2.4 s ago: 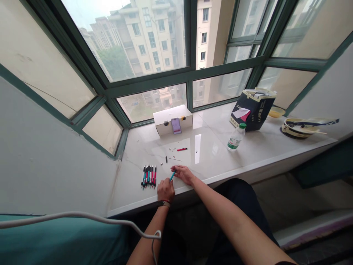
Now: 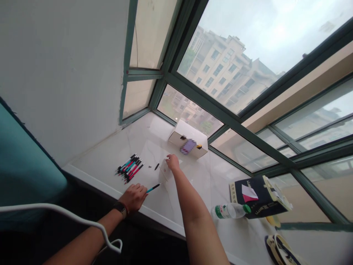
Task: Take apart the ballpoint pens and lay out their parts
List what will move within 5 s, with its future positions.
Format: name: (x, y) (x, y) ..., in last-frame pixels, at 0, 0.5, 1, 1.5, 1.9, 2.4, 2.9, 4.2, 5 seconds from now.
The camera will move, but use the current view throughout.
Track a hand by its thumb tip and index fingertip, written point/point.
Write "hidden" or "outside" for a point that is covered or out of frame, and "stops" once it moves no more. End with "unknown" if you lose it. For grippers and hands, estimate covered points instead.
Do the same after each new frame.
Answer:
small metal pen tip: (167, 158) (165, 159) (164, 182) (163, 182) (161, 183) (160, 184) hidden hidden hidden
right hand: (167, 160)/(167, 157) (166, 161)/(164, 161) (165, 184)/(164, 182) (164, 184)/(164, 182) (162, 185)/(161, 183) (161, 185)/(161, 184) (159, 182)/(160, 187) (160, 181)/(161, 187) (160, 186)/(162, 193)

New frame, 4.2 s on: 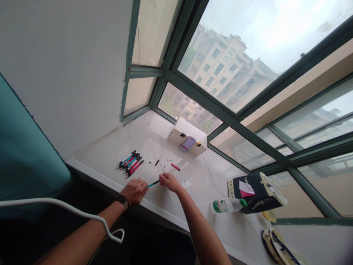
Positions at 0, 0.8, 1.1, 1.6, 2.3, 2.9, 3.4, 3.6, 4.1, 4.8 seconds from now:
right hand: (160, 175)/(161, 182) (160, 181)/(161, 188) (160, 179)/(162, 190) (161, 179)/(162, 187) (160, 183)/(163, 190) (161, 183)/(163, 190) (160, 184)/(164, 190) (160, 182)/(162, 190) (161, 185)/(165, 190) (184, 181)/(184, 177)

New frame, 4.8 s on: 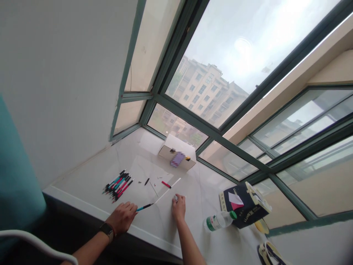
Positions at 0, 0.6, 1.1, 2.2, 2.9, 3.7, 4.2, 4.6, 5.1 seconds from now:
teal ballpoint pen: (142, 208) (142, 207) (142, 206) (134, 197) (139, 202) (141, 202) stops
small black pen clicker cap: (176, 199) (178, 202) hidden (160, 226) (153, 221) (154, 221) (155, 222) hidden hidden
left hand: (136, 211)/(135, 213) (136, 211)/(136, 212) (135, 211)/(134, 214) (140, 198)/(139, 200) (145, 205)/(143, 205) (147, 207)/(145, 205) (148, 209)/(148, 207) stops
right hand: (175, 199)/(175, 195) (177, 200)/(175, 198) (174, 204)/(173, 203) (154, 215)/(153, 214) (147, 214)/(146, 214) (147, 215)/(147, 214) (149, 214)/(149, 215) (150, 214)/(147, 218) (151, 212)/(146, 218)

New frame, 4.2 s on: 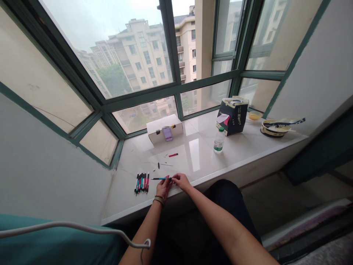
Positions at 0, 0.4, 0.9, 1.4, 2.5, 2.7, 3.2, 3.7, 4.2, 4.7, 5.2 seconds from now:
teal ballpoint pen: (162, 179) (162, 179) (163, 179) (163, 178) (163, 178) (163, 178) (163, 177) (163, 177) (163, 177) (131, 181) (134, 183)
left hand: (169, 177)/(168, 176) (169, 177)/(167, 177) (169, 177)/(168, 177) (169, 177)/(168, 177) (169, 177)/(168, 177) (170, 177)/(168, 177) (169, 177)/(168, 178) (168, 178)/(167, 178) (169, 178)/(169, 178) (136, 187)/(135, 191) (134, 189)/(133, 192)
right hand: (172, 179)/(173, 179) (172, 178)/(173, 181) (173, 177)/(173, 182) (173, 177)/(173, 182) (173, 178)/(172, 181) (173, 179)/(172, 181) (172, 179)/(172, 182) (171, 181)/(172, 183) (173, 176)/(174, 182) (189, 168)/(190, 164) (189, 168)/(190, 163)

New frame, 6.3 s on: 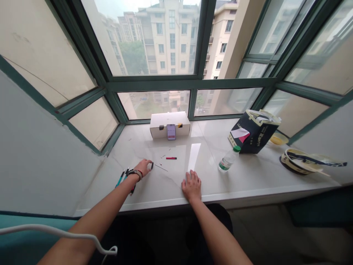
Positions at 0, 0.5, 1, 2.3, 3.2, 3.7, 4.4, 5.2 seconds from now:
red pen barrel: (172, 158) (172, 158) (172, 158) (156, 175) (154, 179) stops
left hand: (150, 169)/(152, 164) (151, 169)/(153, 166) (158, 162)/(158, 160) (151, 176)/(150, 174) (153, 166)/(154, 166) (160, 157)/(161, 158) (161, 159)/(160, 159) (170, 148)/(169, 149)

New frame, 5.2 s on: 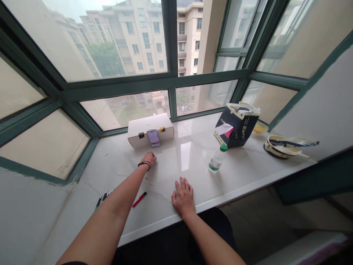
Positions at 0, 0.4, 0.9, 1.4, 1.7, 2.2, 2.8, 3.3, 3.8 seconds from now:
left hand: (155, 157)/(154, 158) (156, 159)/(156, 159) (153, 160)/(153, 160) (150, 159)/(149, 159) (151, 162)/(151, 162) (148, 165)/(149, 165) (140, 176)/(140, 176) (127, 202)/(128, 203) (125, 205)/(129, 202)

